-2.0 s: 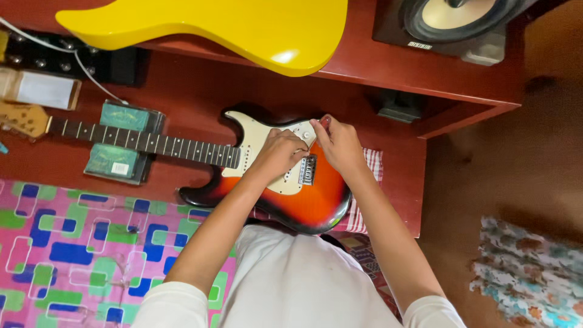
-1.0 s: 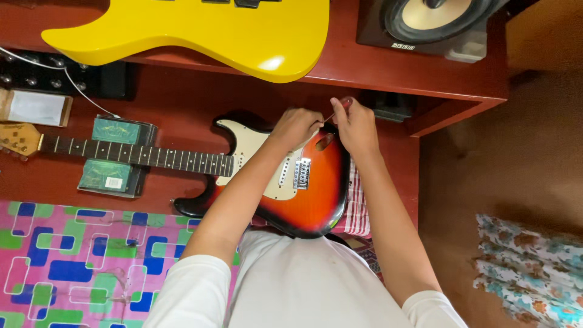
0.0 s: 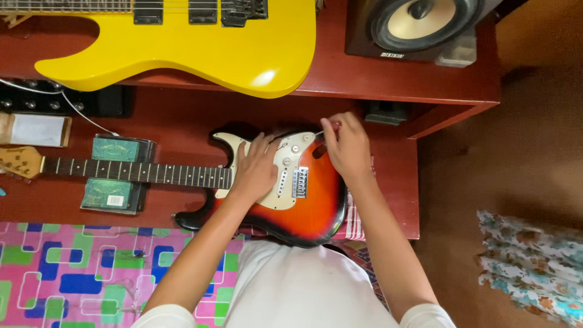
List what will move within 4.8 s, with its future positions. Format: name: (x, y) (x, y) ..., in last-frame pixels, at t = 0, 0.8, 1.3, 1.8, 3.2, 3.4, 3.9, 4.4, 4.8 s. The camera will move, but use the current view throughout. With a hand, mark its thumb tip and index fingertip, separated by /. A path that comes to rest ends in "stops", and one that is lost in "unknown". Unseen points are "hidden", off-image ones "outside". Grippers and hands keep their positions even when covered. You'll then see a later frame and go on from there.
sunburst electric guitar: (248, 179) (252, 181) (248, 192) (245, 199) (245, 200) (245, 200) (242, 201) (246, 203) (247, 203)
red-handled screwdriver: (332, 128) hidden hidden (358, 191) (327, 140) (329, 139) (309, 174) (302, 183) (301, 188)
left hand: (273, 166)/(279, 142) (212, 181)/(226, 168) (206, 189)/(221, 176) (289, 172)/(288, 146) (311, 156)/(315, 156) (310, 155)/(315, 154) (223, 191)/(234, 159) (198, 210)/(209, 188) (196, 211)/(209, 191)
right hand: (325, 120)/(329, 124) (334, 202)/(348, 212) (329, 213)/(347, 219) (349, 189)/(353, 186) (320, 137)/(318, 135) (324, 136)/(322, 135) (308, 176)/(309, 172) (298, 185)/(300, 173) (299, 192)/(299, 180)

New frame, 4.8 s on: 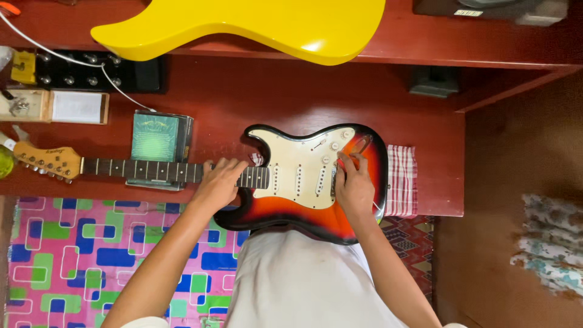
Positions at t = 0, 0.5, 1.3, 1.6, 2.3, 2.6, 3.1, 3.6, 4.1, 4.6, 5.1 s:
red-handled screwdriver: (341, 164) (385, 153) (381, 145) (390, 125) (377, 119) (375, 119) (374, 125) (377, 122) (373, 114) stops
left hand: (233, 188)/(245, 168) (232, 191)/(244, 171) (231, 190)/(245, 163) (333, 149)/(338, 140) (352, 135)/(356, 136) (351, 137)/(355, 139) (373, 131)/(387, 116) (380, 130)/(380, 119) (382, 122)/(377, 112) (381, 123)/(382, 111) (381, 126)/(385, 107)
right hand: (339, 168)/(338, 155) (372, 148)/(382, 148) (373, 141)/(381, 137) (395, 120)/(387, 121) (374, 115)/(371, 122) (372, 116)/(370, 123) (370, 131)/(364, 123) (369, 125)/(374, 122) (366, 120)/(374, 113) (370, 124)/(373, 116) (363, 120)/(368, 115)

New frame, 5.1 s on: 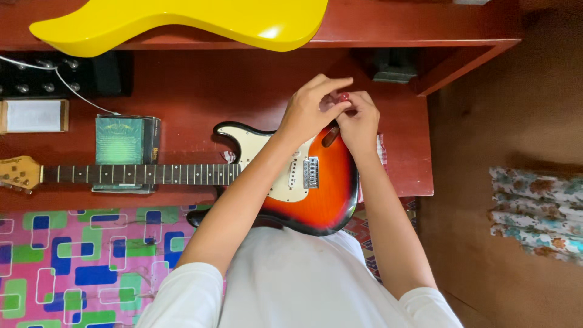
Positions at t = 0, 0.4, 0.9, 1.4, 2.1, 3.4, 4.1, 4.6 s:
left hand: (347, 107)/(349, 87) (344, 103)/(347, 89) (341, 100)/(353, 75) (345, 102)/(350, 93) (340, 100)/(348, 87) (348, 103)/(341, 92) (347, 101)/(346, 87) (346, 99)/(343, 82)
right hand: (332, 105)/(336, 99) (333, 104)/(338, 95) (335, 103)/(349, 91) (336, 108)/(342, 98) (336, 101)/(341, 92) (330, 103)/(337, 95) (333, 105)/(340, 93) (328, 100)/(339, 86)

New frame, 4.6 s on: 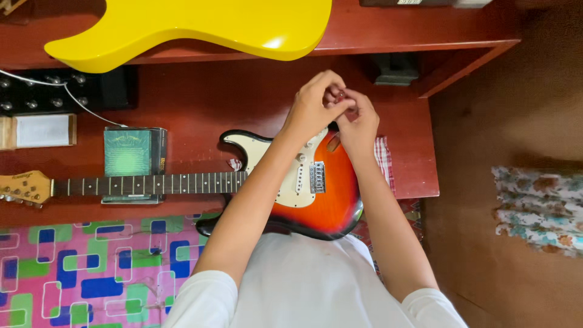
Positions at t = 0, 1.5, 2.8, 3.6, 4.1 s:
left hand: (349, 104)/(346, 87) (349, 106)/(352, 89) (345, 109)/(343, 96) (350, 104)/(358, 93) (352, 103)/(360, 92)
right hand: (331, 105)/(341, 91) (334, 108)/(343, 94) (330, 110)/(336, 98) (343, 108)/(343, 99) (344, 106)/(344, 98)

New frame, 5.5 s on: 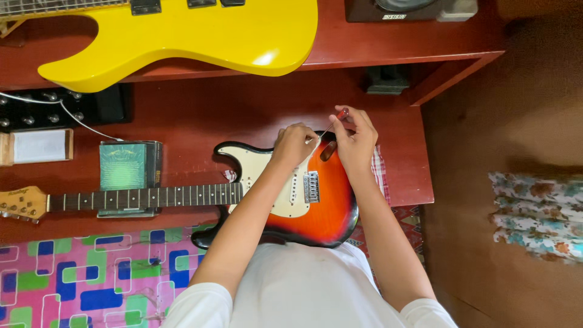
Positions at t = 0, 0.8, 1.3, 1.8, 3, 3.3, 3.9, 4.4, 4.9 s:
red-handled screwdriver: (339, 118) (338, 119) (338, 120) (337, 119) (333, 120) (332, 118) (327, 114) (333, 112) (333, 111)
left hand: (315, 140)/(317, 139) (313, 141)/(318, 141) (314, 142)/(318, 140) (313, 142)/(318, 141) (313, 140)/(317, 140) (314, 131)/(321, 115) (338, 119)/(342, 107) (338, 118)/(346, 103) (337, 117)/(340, 105)
right hand: (332, 118)/(336, 107) (332, 119)/(337, 108) (331, 119)/(336, 109) (330, 119)/(335, 108) (326, 121)/(328, 107) (328, 124)/(329, 98) (326, 124)/(337, 108) (331, 119)/(335, 111) (332, 123)/(343, 103)

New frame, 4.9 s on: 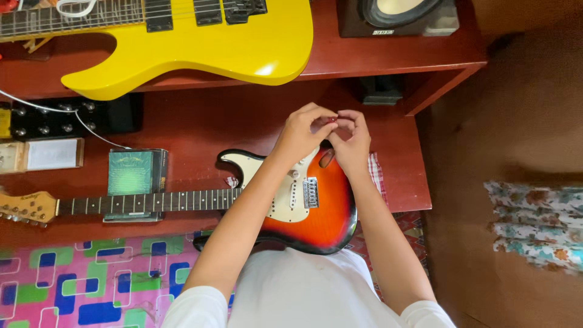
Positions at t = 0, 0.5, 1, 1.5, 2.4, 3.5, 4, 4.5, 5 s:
red-handled screwdriver: (331, 120) (328, 119) (334, 120) (335, 116) (343, 127) (340, 134) (335, 130) (327, 125) (329, 127)
left hand: (335, 125)/(337, 114) (333, 125)/(328, 113) (340, 126)/(337, 112) (338, 123)/(342, 111) (323, 132)/(330, 118) (310, 154)/(316, 150) (310, 150)/(313, 144) (335, 131)/(335, 117) (340, 130)/(340, 114)
right hand: (330, 132)/(340, 112) (323, 132)/(328, 118) (326, 128)/(330, 117) (337, 132)/(345, 103) (338, 125)/(340, 122) (339, 129)/(341, 127) (329, 129)/(331, 126) (323, 135)/(327, 124) (324, 131)/(330, 119)

